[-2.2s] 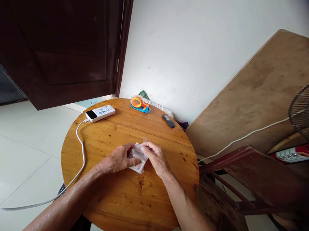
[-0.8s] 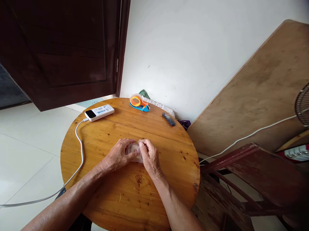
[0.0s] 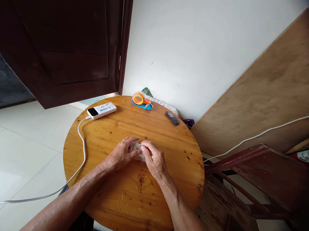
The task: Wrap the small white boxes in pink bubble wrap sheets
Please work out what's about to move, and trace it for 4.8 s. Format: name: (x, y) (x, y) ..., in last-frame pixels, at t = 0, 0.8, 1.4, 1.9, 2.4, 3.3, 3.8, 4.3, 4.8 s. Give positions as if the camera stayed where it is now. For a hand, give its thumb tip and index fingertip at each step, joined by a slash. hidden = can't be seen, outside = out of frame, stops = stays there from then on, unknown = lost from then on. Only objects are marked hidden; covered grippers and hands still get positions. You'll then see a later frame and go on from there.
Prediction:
pink bubble wrap sheet: (138, 151) (139, 153) (139, 152) (139, 152) (139, 151) (139, 150) (140, 151) (142, 151) (144, 149)
small white box with red logo: (138, 152) (139, 153) (139, 152) (139, 152) (139, 151) (139, 150) (140, 151) (141, 155) (143, 157)
left hand: (139, 150)/(139, 139) (134, 152)/(139, 149) (135, 153)/(139, 149) (133, 151)/(138, 144) (135, 154)/(138, 134) (136, 154)/(136, 132) (139, 156)/(140, 134) (139, 159)/(143, 132) (146, 154)/(144, 142)
right hand: (144, 146)/(139, 146) (149, 151)/(142, 151) (148, 146)/(145, 141) (150, 148)/(146, 145) (143, 159)/(141, 138) (145, 155)/(142, 144) (149, 145)/(146, 147) (151, 131)/(149, 135) (158, 125)/(154, 127)

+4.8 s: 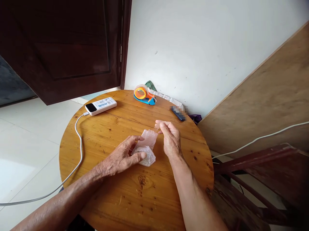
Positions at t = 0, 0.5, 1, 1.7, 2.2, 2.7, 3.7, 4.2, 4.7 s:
pink bubble wrap sheet: (145, 148) (140, 157) (144, 154) (143, 145) (141, 139) (142, 141) (139, 149) (134, 154) (134, 148)
small white box with red logo: (144, 157) (143, 154) (142, 151) (142, 151) (142, 151) (142, 151) (152, 150) (182, 156) (184, 159)
left hand: (146, 155)/(145, 141) (139, 147)/(139, 132) (127, 131)/(134, 130) (131, 141)/(127, 143) (118, 127)/(115, 125) (132, 135)/(132, 134) (139, 169)/(139, 145) (142, 172)/(138, 156) (141, 171)/(141, 154)
right hand: (161, 122)/(157, 124) (162, 125)/(160, 132) (152, 132)/(156, 138) (156, 128)/(153, 132) (162, 129)/(161, 131) unknown

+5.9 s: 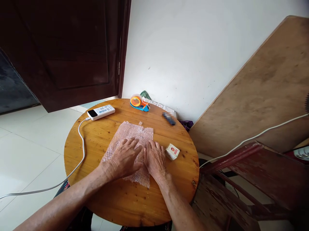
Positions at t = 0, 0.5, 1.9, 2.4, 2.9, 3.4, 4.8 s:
pink bubble wrap sheet: (131, 151) (129, 153) (134, 153) (133, 152) (132, 150) (131, 145) (136, 139)
small white box with red logo: (172, 152) (172, 152) (144, 140) (140, 141) (134, 146) stops
left hand: (141, 165)/(141, 148) (150, 178)/(147, 152) (132, 150)/(135, 147) (126, 166)/(129, 142) (127, 167)/(128, 141) (124, 164)/(127, 141) (131, 143)/(131, 145)
right hand: (147, 148)/(146, 146) (159, 144)/(161, 136) (138, 143)/(141, 132) (141, 146)/(138, 137) (137, 152)/(134, 143) (136, 153)/(133, 145) (145, 135)/(140, 137)

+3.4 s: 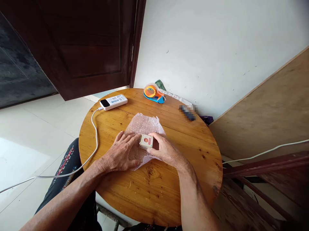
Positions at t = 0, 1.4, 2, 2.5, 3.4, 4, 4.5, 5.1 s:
pink bubble wrap sheet: (144, 139) (150, 134) (150, 137) (150, 137) (148, 133) (150, 133) (155, 134) (157, 140)
left hand: (137, 159)/(141, 135) (145, 138)/(145, 140) (145, 141)/(144, 141) (146, 140)/(145, 142) (129, 135)/(129, 129) (132, 139)/(128, 140) (144, 145)/(146, 146) (145, 143)/(150, 143)
right hand: (150, 149)/(146, 140) (162, 131)/(154, 132) (155, 146)/(155, 143) (160, 134)/(157, 131) (141, 146)/(140, 140) (142, 146)/(141, 141) (149, 146)/(144, 134) (167, 133)/(166, 130)

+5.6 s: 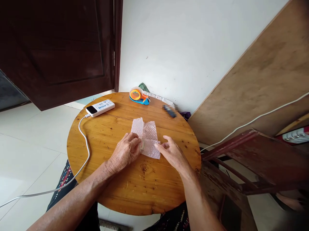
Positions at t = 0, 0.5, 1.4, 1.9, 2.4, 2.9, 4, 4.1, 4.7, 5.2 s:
left hand: (138, 144)/(142, 143) (138, 144)/(143, 144) (138, 145)/(144, 128) (133, 143)/(137, 137) (138, 146)/(140, 142) (139, 146)/(142, 144) (139, 147)/(143, 145) (139, 147)/(143, 145) (138, 147)/(143, 145) (137, 148)/(147, 137)
right hand: (156, 144)/(161, 136) (153, 142)/(155, 134) (144, 139)/(143, 133) (145, 146)/(140, 132) (148, 144)/(143, 130) (150, 127)/(152, 125) (149, 120)/(149, 118) (148, 122)/(151, 121) (148, 125)/(148, 116) (144, 128)/(144, 121)

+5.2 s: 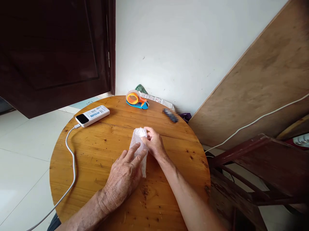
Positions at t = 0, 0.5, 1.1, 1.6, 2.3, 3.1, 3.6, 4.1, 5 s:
pink bubble wrap sheet: (139, 149) (138, 149) (139, 148) (138, 154) (138, 166) (137, 162) (136, 160) stops
left hand: (134, 164)/(146, 151) (134, 163)/(142, 153) (135, 163)/(141, 153) (135, 161)/(130, 143) (136, 163)/(132, 159) (133, 160)/(131, 161) (136, 164)/(136, 147) (139, 158)/(135, 143) (138, 154)/(133, 142)
right hand: (142, 137)/(142, 128) (140, 137)/(141, 129) (141, 135)/(141, 129) (142, 149)/(143, 139) (141, 169)/(138, 158) (138, 175)/(142, 145) (140, 150)/(141, 135) (141, 146)/(143, 133) (139, 149)/(137, 145)

